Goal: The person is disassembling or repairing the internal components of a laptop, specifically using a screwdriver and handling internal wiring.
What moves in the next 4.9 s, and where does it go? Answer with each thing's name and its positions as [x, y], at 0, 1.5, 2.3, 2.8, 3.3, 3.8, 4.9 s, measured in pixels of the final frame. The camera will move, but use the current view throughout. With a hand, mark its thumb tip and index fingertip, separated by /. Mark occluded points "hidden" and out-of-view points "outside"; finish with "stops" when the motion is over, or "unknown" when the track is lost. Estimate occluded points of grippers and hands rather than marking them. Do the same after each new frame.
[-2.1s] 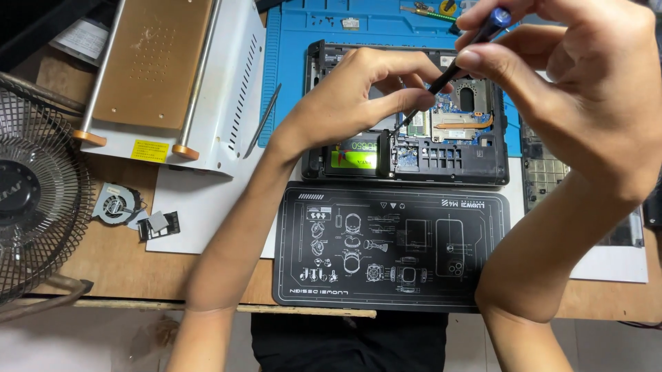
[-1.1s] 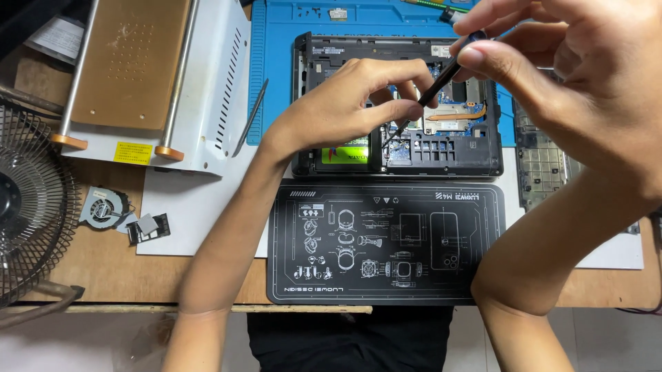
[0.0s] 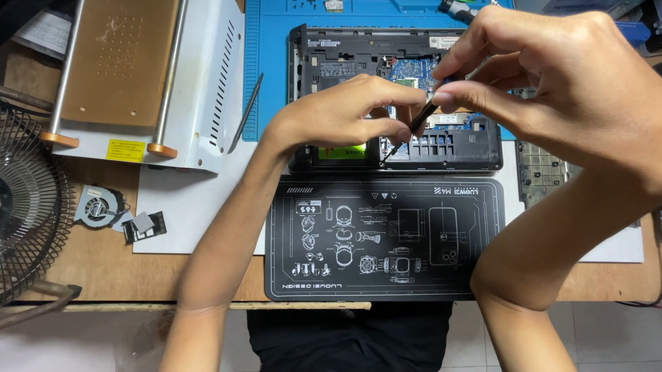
black precision screwdriver with blue cap: [422, 117] [423, 123] [420, 130] [421, 128] [421, 132] [419, 128] [426, 133]
left hand: [409, 134]/[410, 138] [417, 138]/[421, 141] [425, 143]/[426, 145] [422, 139]/[437, 151] [425, 151]/[440, 149] [426, 141]/[434, 147] [428, 146]/[412, 158]
right hand: [440, 99]/[453, 80] [442, 116]/[436, 100] [433, 131]/[439, 93] [442, 120]/[438, 103] [435, 121]/[456, 104] [423, 118]/[460, 108] [441, 125]/[450, 116]

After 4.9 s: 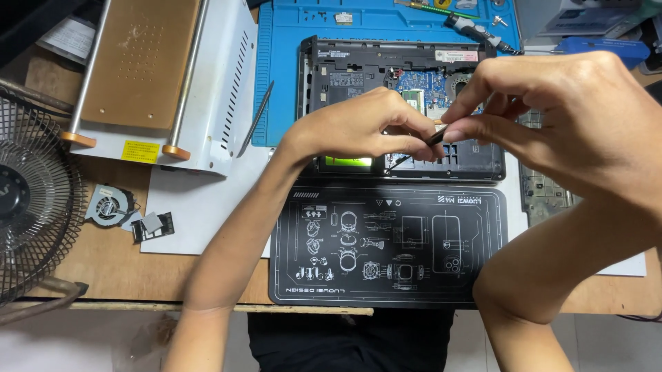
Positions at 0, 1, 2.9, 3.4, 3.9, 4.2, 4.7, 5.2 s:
black precision screwdriver with blue cap: [431, 142] [479, 48] [513, 4] [515, 9] [495, 29] [454, 56] [440, 86] [440, 112]
left hand: [433, 154]/[418, 165] [423, 101]/[420, 96] [408, 65]/[399, 62] [403, 66]/[404, 67] [422, 82]/[424, 61] [432, 83]/[445, 62] [439, 107]/[433, 103] [437, 132]/[427, 126]
right hand: [447, 135]/[455, 126] [493, 15]/[500, 16] outside unknown

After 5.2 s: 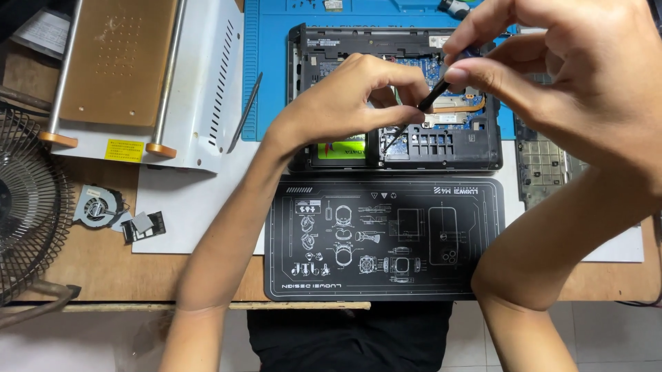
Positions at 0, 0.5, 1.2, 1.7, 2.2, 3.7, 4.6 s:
black precision screwdriver with blue cap: [430, 99] [427, 104] [426, 104] [424, 114] [424, 110] [421, 108] [426, 115]
left hand: [428, 120]/[418, 114] [426, 126]/[418, 126] [426, 127]/[417, 126] [418, 131]/[419, 134] [419, 122]/[428, 131] [426, 123]/[446, 127] [429, 140]/[438, 134]
right hand: [445, 73]/[460, 53] [440, 79]/[458, 69] [445, 82]/[453, 67] [446, 91]/[463, 84] [441, 95]/[435, 84] [437, 100]/[450, 75] [446, 112]/[441, 93]

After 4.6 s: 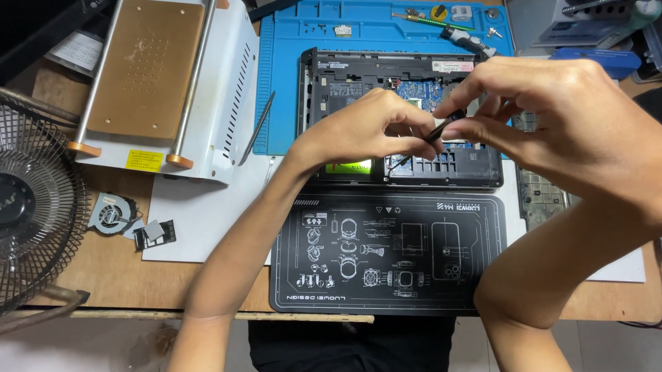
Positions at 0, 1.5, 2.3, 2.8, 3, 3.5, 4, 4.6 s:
right hand: [450, 134]/[446, 117] [442, 129]/[448, 115] [440, 131]/[450, 113] [443, 137]/[445, 115] [443, 137]/[444, 113] [442, 139]/[442, 118] [433, 149]/[447, 127] [438, 148]/[443, 120]

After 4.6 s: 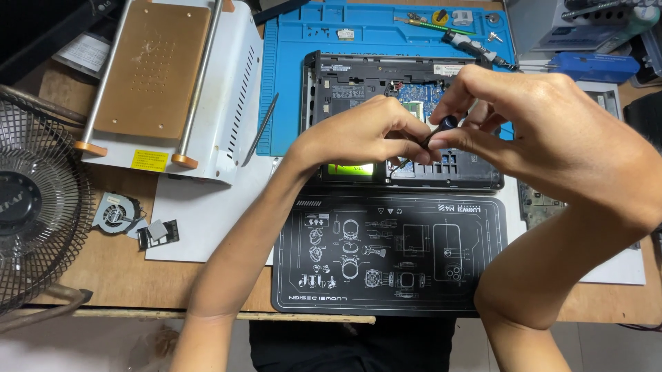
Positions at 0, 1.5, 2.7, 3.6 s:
black precision screwdriver with blue cap: [426, 142] [499, 58] [498, 35] [492, 27]
left hand: [428, 161]/[442, 162] [436, 111]/[449, 125] [515, 216]/[518, 239] [533, 242]/[525, 200]
right hand: [440, 148]/[445, 121] [484, 58]/[493, 45] [491, 16]/[494, 36] outside/[513, 40]

